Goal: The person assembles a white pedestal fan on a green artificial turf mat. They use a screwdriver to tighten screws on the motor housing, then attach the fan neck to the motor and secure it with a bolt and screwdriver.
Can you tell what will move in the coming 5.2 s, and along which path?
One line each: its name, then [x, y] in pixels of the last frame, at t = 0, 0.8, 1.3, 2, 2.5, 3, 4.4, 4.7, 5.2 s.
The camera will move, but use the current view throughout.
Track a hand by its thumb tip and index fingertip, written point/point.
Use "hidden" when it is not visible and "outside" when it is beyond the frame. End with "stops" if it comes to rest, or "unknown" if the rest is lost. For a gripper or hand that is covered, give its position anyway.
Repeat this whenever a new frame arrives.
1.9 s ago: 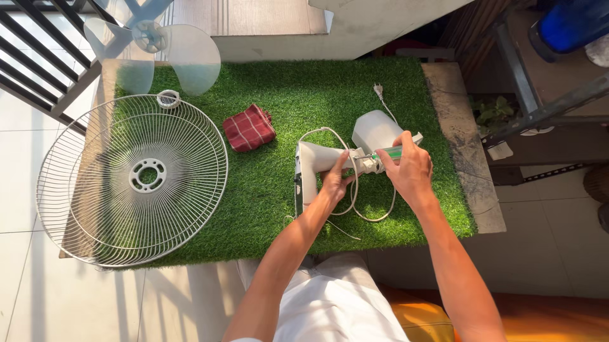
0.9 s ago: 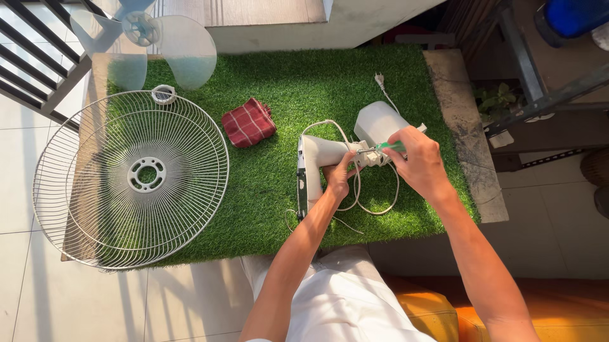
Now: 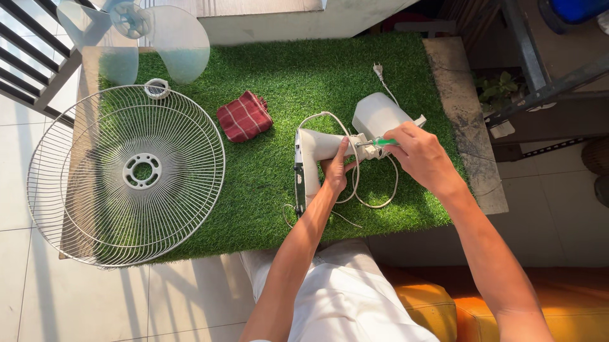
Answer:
left hand: [346, 141]/[347, 140] [348, 142]/[348, 139] [347, 142]/[349, 140] [348, 142]/[347, 140] [340, 167]/[337, 155] [348, 156]/[352, 150] [345, 152]/[340, 146] stops
right hand: [386, 148]/[388, 136] [394, 155]/[399, 134] [382, 143]/[396, 125] [384, 148]/[389, 136] [380, 141]/[386, 129] [380, 151]/[384, 139] [382, 144]/[391, 133] stops

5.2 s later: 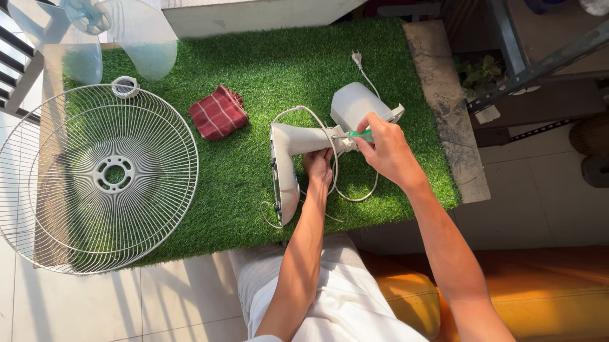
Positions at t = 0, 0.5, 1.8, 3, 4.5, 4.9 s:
left hand: [325, 145]/[320, 140] [323, 155]/[319, 143] [320, 149]/[322, 146] [333, 155]/[335, 146] [319, 149]/[317, 145] [322, 150]/[320, 145]
right hand: [354, 139]/[362, 128] [357, 140]/[364, 130] [368, 141]/[385, 131] [367, 141]/[378, 129] stops

